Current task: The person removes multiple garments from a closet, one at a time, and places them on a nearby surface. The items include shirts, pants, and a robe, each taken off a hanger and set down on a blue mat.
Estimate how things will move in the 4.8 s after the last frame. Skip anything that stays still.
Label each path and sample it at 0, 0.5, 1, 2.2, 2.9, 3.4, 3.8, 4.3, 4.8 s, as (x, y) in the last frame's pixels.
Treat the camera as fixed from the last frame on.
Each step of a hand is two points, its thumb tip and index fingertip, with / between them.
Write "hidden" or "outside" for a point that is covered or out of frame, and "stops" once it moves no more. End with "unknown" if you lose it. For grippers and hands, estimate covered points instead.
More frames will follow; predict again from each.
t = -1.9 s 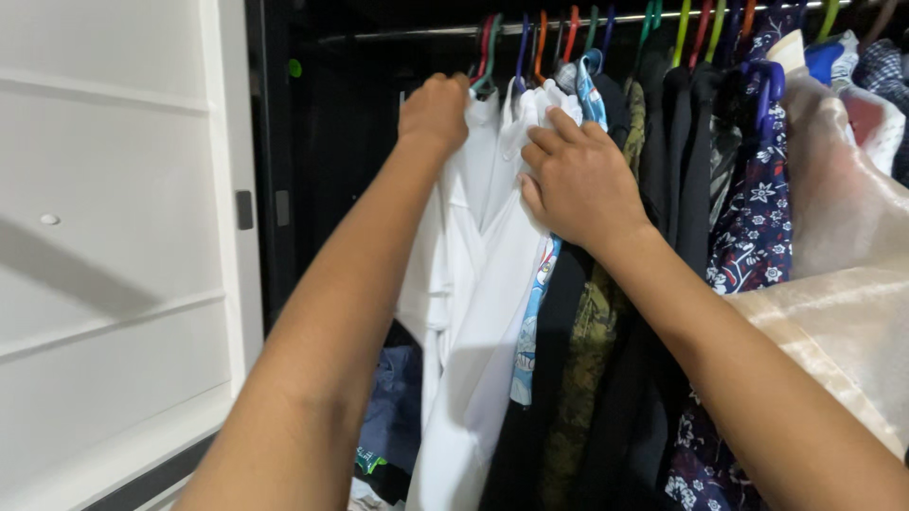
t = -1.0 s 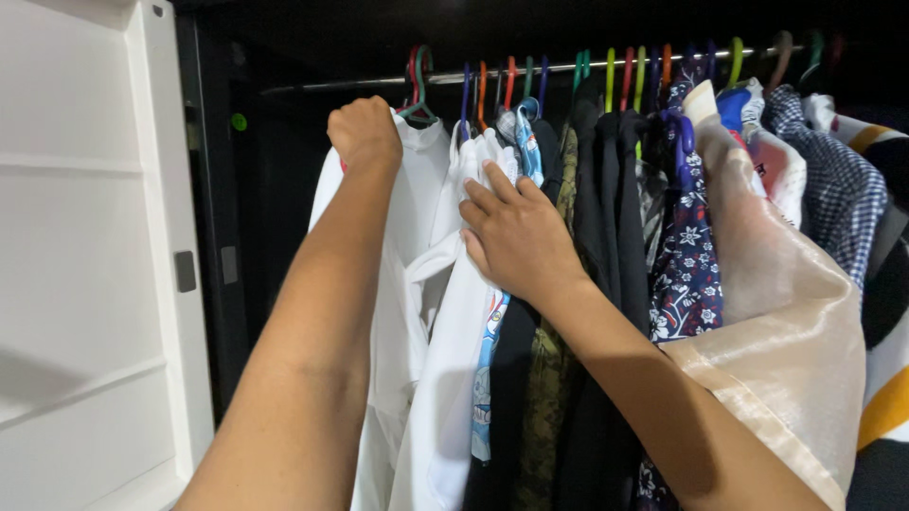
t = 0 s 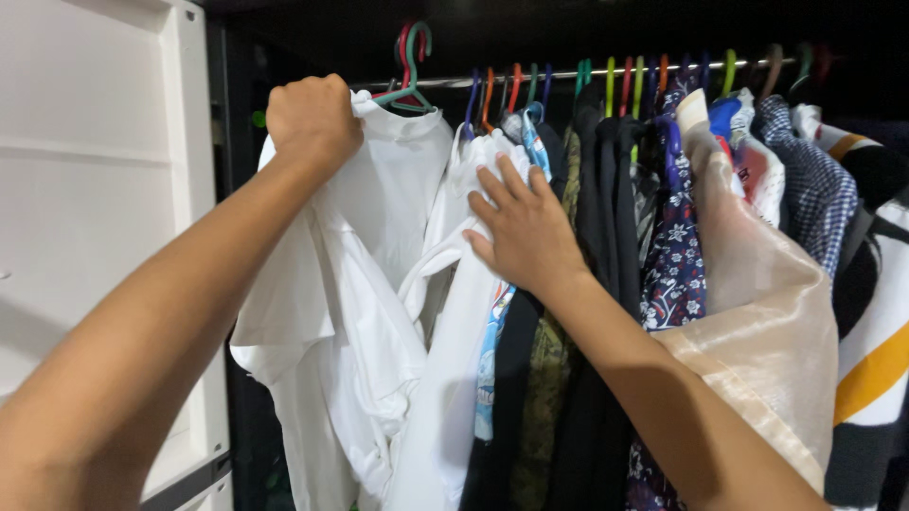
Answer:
white shirt on green hanger: (362, 277) (288, 345) outside hidden hidden hidden hidden hidden hidden
white T-shirt on gray hanger: (281, 319) (73, 459) outside hidden hidden outside outside stops
left hand: (346, 126)/(333, 118) (215, 190)/(169, 184) outside unknown
right hand: (469, 231)/(478, 188) (443, 275)/(438, 228) (317, 363)/(336, 302) unknown

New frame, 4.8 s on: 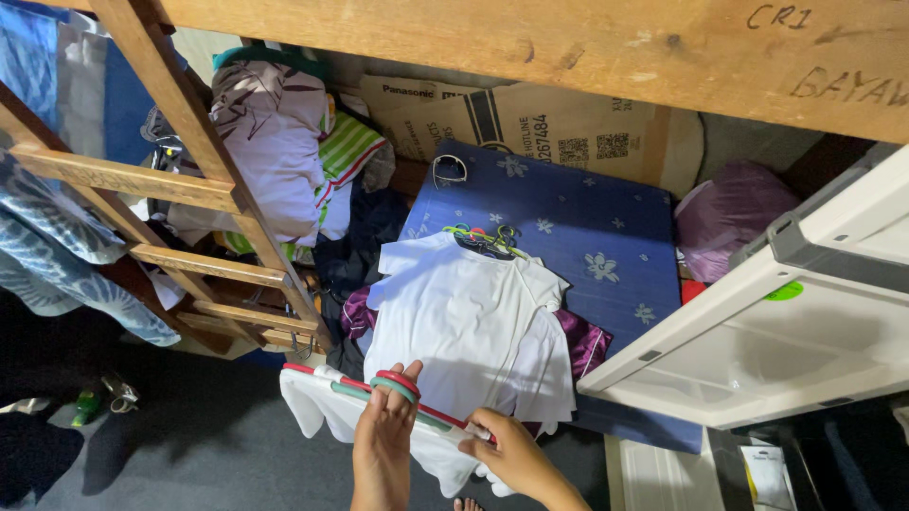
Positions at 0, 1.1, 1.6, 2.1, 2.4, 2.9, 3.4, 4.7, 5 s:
white shirt on green hanger: (429, 451) (428, 406) (435, 412) (439, 411) (439, 408) (452, 394) (484, 306) (458, 358) (458, 358)
white top on red hanger: (440, 423) (484, 305) (484, 305) (484, 305) (484, 305) (484, 305) hidden hidden hidden
left hand: (374, 391)/(398, 368) (349, 331)/(384, 318) (363, 331)/(399, 320) (361, 325)/(399, 309) (359, 317)/(399, 304) (363, 297)/(408, 278) (352, 297)/(390, 281) (320, 356)/(345, 342) (353, 383)/(372, 374)
right hand: (462, 446)/(472, 435) (586, 184)/(585, 162) (583, 219)/(581, 207) (485, 379)/(481, 360) (482, 397)/(482, 384) (527, 371)/(522, 362) (599, 253)/(602, 248) (671, 302)/(663, 294) (737, 379)/(724, 366)

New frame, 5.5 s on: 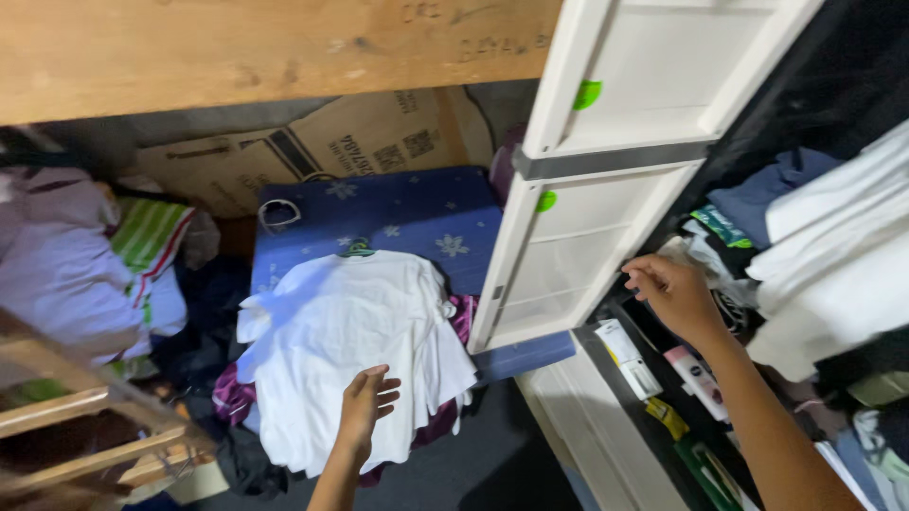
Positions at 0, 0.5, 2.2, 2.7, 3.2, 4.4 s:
white long-sleeve shirt on blue hanger: hidden outside hidden (817, 104) (635, 248) (360, 402)
left hand: (376, 371)/(388, 367) (572, 248)/(584, 241) unknown
right hand: (635, 275)/(626, 269) (851, 216)/(835, 211) outside outside (750, 181)/(745, 170) (455, 356)/(455, 354)

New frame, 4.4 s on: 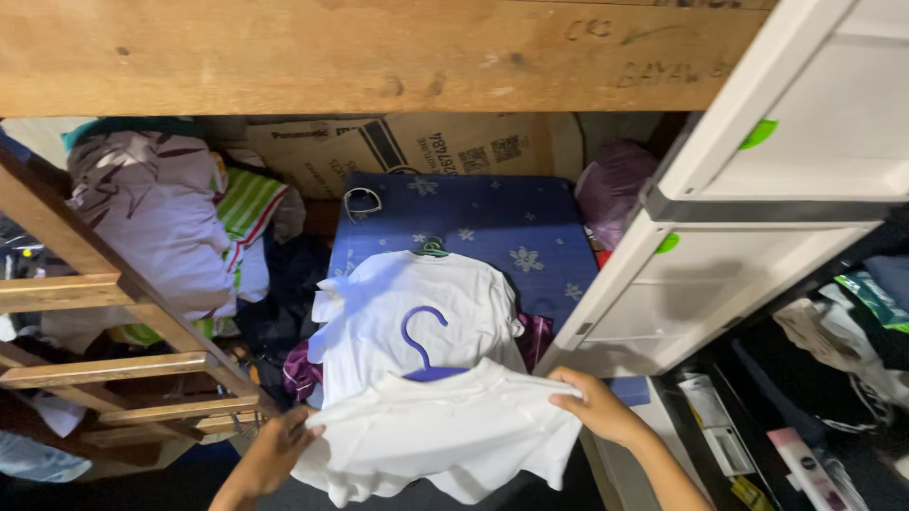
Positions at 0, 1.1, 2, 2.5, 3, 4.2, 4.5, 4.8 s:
white long-sleeve shirt on blue hanger: (440, 426) (415, 347) stops
left hand: (323, 429)/(326, 424) (373, 244)/(355, 218) (413, 303)/(420, 293) (615, 294)/(631, 281) outside outside outside outside
right hand: (549, 400)/(548, 396) (517, 231)/(534, 210) (630, 341)/(619, 335) (857, 378)/(836, 366) outside unknown

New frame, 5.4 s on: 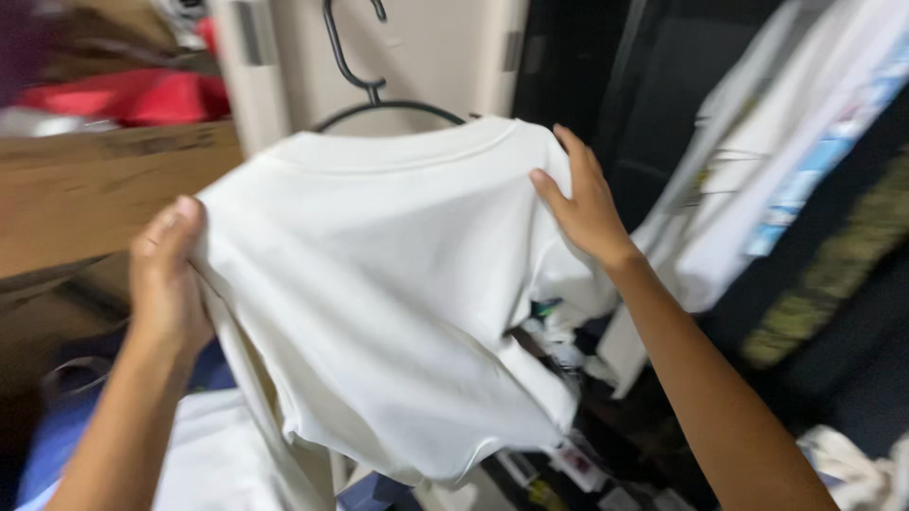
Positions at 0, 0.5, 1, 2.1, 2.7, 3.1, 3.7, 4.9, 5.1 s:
white sweatshirt on black hanger: (398, 284) outside outside (229, 505) stops
white Criminology T-shirt on orange hanger: (703, 185) (703, 185) (703, 185) (703, 185) (703, 185) (703, 185) (703, 185) (708, 128) (687, 115)
left hand: (192, 205)/(225, 216) outside outside (49, 467)/(42, 452) outside (65, 484)/(75, 461) (389, 193)/(412, 172) outside outside
right hand: (533, 182)/(549, 143) (345, 415)/(340, 405) (278, 481)/(283, 484) (257, 356)/(269, 332) (247, 402)/(261, 370) (327, 382)/(329, 358) (584, 156)/(584, 147) outside outside

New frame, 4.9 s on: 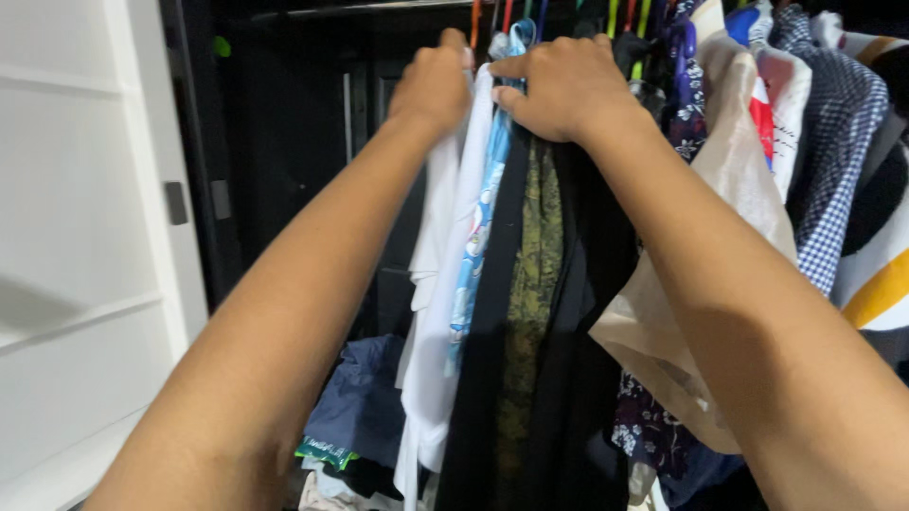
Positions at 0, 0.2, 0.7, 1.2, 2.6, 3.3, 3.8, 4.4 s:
white Criminology T-shirt on orange hanger: (438, 227) (421, 218) (415, 203) (288, 391) outside outside outside outside
left hand: (463, 62)/(455, 49) (443, 68)/(421, 48) (374, 23)/(355, 35) (61, 335)/(77, 350) unknown
right hand: (502, 97)/(497, 68) (515, 93)/(485, 58) (525, 95)/(496, 79) (448, 148)/(446, 106) outside outside outside outside

